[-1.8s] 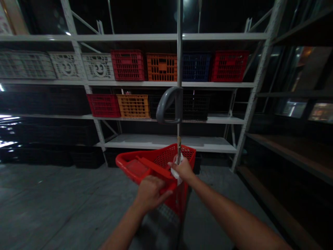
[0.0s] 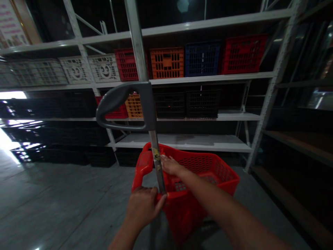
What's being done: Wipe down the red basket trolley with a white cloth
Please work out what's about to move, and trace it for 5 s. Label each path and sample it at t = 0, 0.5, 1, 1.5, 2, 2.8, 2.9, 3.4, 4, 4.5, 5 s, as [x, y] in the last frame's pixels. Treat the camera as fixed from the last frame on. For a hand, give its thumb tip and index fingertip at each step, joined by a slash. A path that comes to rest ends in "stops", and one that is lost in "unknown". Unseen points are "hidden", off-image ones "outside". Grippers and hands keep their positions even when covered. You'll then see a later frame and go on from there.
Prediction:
red basket trolley: [186, 189] [184, 190] [186, 190] [185, 188] [186, 186] [185, 185] [186, 186] [184, 185] [183, 185] [184, 182] [181, 178]
white cloth: [162, 159] [159, 156] [160, 156] [162, 178] [166, 184] [167, 184] [180, 187] [163, 187] [206, 188] [175, 178] [169, 175]
left hand: [164, 195]/[155, 199] [160, 196]/[151, 201] [157, 198]/[149, 202] [158, 192]/[148, 195] [157, 186]/[147, 186] [157, 185]/[147, 186] [157, 185]/[147, 186] [157, 184]/[147, 185] [156, 183]/[148, 182] [158, 177]/[148, 179] [156, 169]/[146, 172]
right hand: [159, 166]/[158, 158] [160, 159]/[156, 155] [162, 160]/[158, 156] [167, 185]/[158, 184] [173, 199]/[163, 189] [171, 191]/[165, 190] [184, 191]/[178, 191] [162, 189]/[158, 187] [206, 186]/[201, 184] [172, 181]/[169, 182] unknown

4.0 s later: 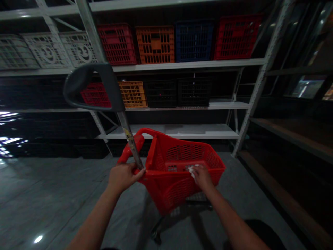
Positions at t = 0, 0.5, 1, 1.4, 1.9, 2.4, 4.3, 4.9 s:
red basket trolley: [173, 170] [173, 167] stops
white cloth: [193, 171] [164, 164] [158, 161] [154, 159] [220, 164] [187, 182] [175, 210] [188, 201]
left hand: [144, 169]/[137, 168] [146, 164]/[138, 166] [145, 157]/[136, 160] [144, 157]/[136, 159] [145, 157]/[138, 159] [159, 175]/[150, 162] [171, 198]/[171, 197] [173, 220]/[169, 211]
right hand: [193, 170]/[189, 168] [161, 167]/[158, 168] unknown

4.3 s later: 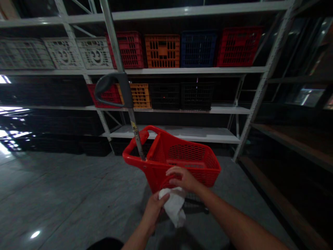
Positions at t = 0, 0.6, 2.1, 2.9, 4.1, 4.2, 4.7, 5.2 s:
white cloth: [174, 205] [187, 196] [171, 207] [156, 155] [168, 165] [160, 163] [191, 168] [163, 161]
left hand: [171, 193]/[171, 193] [172, 214]/[168, 206] [170, 202]/[170, 190] [144, 156]/[140, 156] [145, 156]/[141, 159] stops
right hand: [170, 180]/[167, 175] [187, 176]/[187, 182] [184, 186]/[188, 172] [153, 163]/[149, 153] [173, 171]/[164, 164] [166, 168]/[158, 163] [198, 173]/[189, 168] [164, 166]/[157, 159]

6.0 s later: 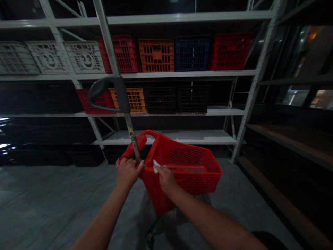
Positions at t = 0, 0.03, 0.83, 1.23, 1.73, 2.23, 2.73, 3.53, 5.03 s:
red basket trolley: [172, 171] [172, 170] [168, 168] [159, 167] [158, 167] [157, 169] [159, 169] [165, 177] [166, 173]
white cloth: [157, 166] [151, 165] [209, 175] [192, 191] [195, 177] [195, 174] [190, 192] [197, 177] [181, 175]
left hand: [144, 162]/[138, 165] [144, 162]/[138, 165] [143, 162]/[132, 154] [188, 183]/[187, 184] [179, 185]/[178, 191] [181, 189]/[181, 196] [181, 192]/[182, 197] [162, 202]/[162, 208] [170, 218]/[163, 213]
right hand: [161, 172]/[154, 166] [155, 171]/[148, 165] [215, 183]/[207, 174] [196, 199]/[188, 192] [196, 183]/[191, 177] [205, 181]/[197, 175] [199, 201]/[190, 195] [203, 185]/[199, 182] [182, 182]/[176, 181]

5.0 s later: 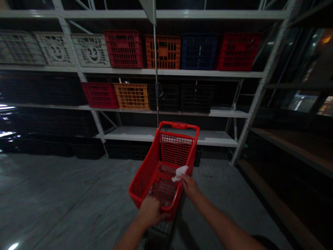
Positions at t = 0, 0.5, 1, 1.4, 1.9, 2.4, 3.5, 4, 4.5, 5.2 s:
red basket trolley: [165, 171] [165, 172] [165, 171] [165, 170] [164, 171] [162, 173] hidden [165, 175] [163, 177] [157, 174]
white cloth: [180, 174] [171, 188] [179, 161] [176, 178] [180, 167] [176, 172] [154, 191] [183, 165] [197, 159] [186, 165]
left hand: [167, 215]/[160, 210] [165, 221]/[156, 211] [170, 207]/[166, 196] [174, 204]/[167, 204] [170, 204]/[162, 207] [159, 211]/[152, 210] unknown
right hand: [181, 180]/[175, 179] [178, 186]/[171, 184] [186, 165]/[184, 156] [182, 182]/[177, 175] [185, 168]/[179, 164] [177, 179]/[171, 173] [159, 195]/[151, 192] [184, 170]/[178, 166] [202, 160]/[195, 155] [191, 172]/[185, 167]

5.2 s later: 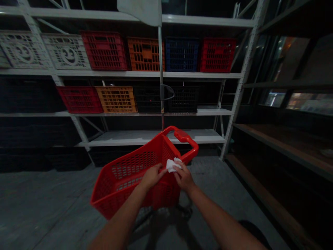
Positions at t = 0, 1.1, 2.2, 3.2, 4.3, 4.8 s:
red basket trolley: [145, 177] [144, 176] [141, 176] [139, 176] [137, 178] [135, 178]
white cloth: [173, 165] [182, 167] [179, 151] [184, 144] [164, 167] [171, 148]
left hand: [166, 172]/[163, 170] [163, 172]/[159, 177] [143, 176]/[143, 180] [172, 176]/[165, 182] [167, 183]/[161, 189] [165, 183]/[159, 189]
right hand: [179, 171]/[173, 167] [187, 169]/[185, 166] [185, 150]/[178, 149] [186, 146]/[183, 144] [165, 162]/[163, 166] [169, 147]/[170, 145]

